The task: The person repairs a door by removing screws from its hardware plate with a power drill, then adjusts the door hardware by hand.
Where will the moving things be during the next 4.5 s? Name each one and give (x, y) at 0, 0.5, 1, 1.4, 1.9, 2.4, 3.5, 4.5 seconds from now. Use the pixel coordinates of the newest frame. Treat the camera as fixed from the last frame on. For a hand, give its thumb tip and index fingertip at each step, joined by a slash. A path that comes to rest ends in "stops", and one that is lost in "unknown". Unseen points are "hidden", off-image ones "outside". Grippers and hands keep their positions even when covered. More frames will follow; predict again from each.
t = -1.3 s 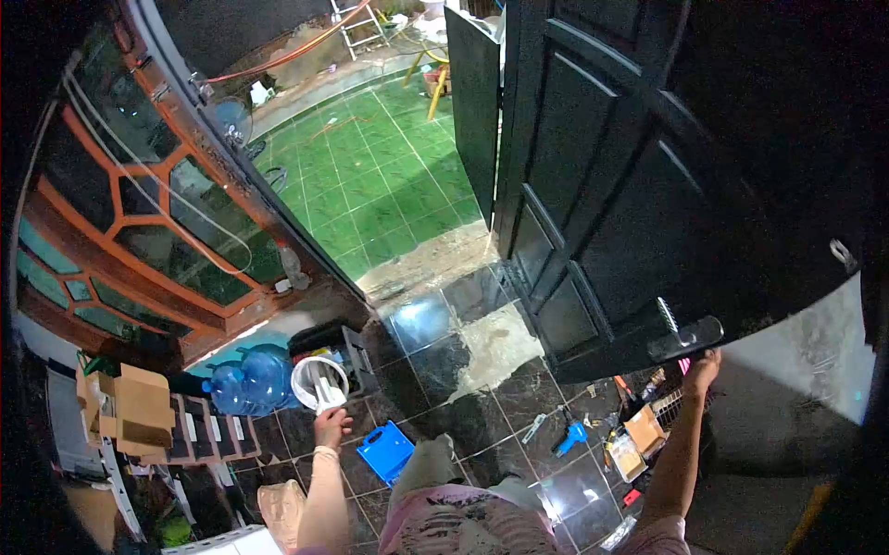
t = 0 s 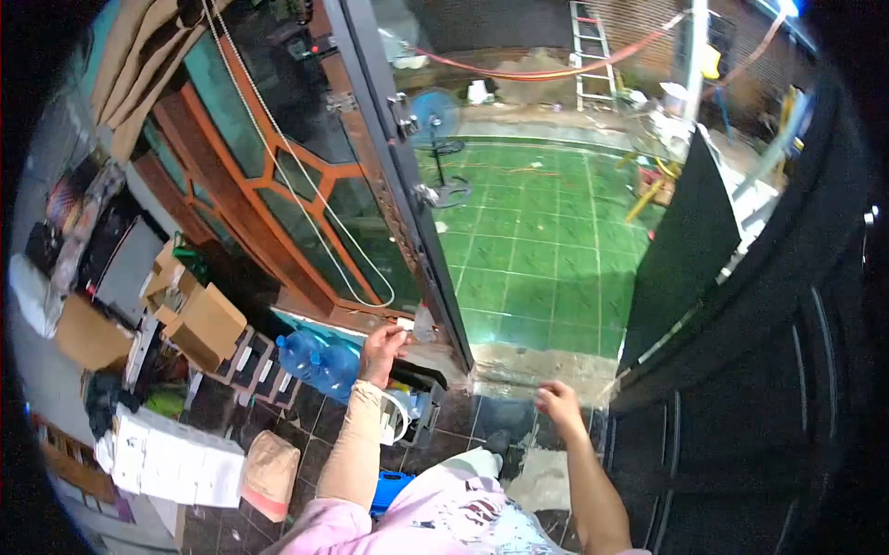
left hand: (402, 333)/(403, 327) (423, 248)/(395, 245) (411, 265)/(401, 261) (425, 262)/(417, 261) (425, 255)/(415, 252) (428, 262)/(413, 257) (428, 261)/(414, 257) (419, 241)/(399, 240)
right hand: (541, 392)/(540, 387) (458, 270)/(444, 255) (427, 260)/(419, 250) (432, 254)/(424, 248) (441, 263)/(421, 252) (447, 265)/(422, 253) (452, 266)/(424, 250) (452, 256)/(443, 247)

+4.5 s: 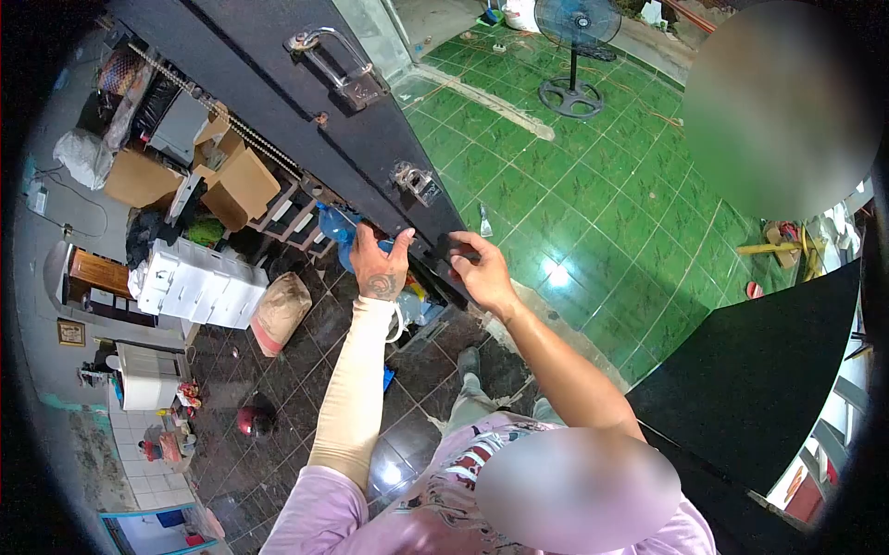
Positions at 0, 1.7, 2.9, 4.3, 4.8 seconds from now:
blue cordless drill: hidden (429, 518) (405, 511) (401, 528) (447, 468)
metal strike plate: hidden (428, 489) (431, 500) (385, 472) (404, 314)
left hand: (407, 230)/(382, 219) (440, 467)/(441, 465) (427, 499)/(425, 498) (379, 466)/(385, 464) (398, 308)/(400, 310)
right hand: (455, 259)/(451, 238) (411, 510)/(412, 513) (398, 503)/(398, 504) (403, 518)/(414, 518) (429, 469)/(442, 465)

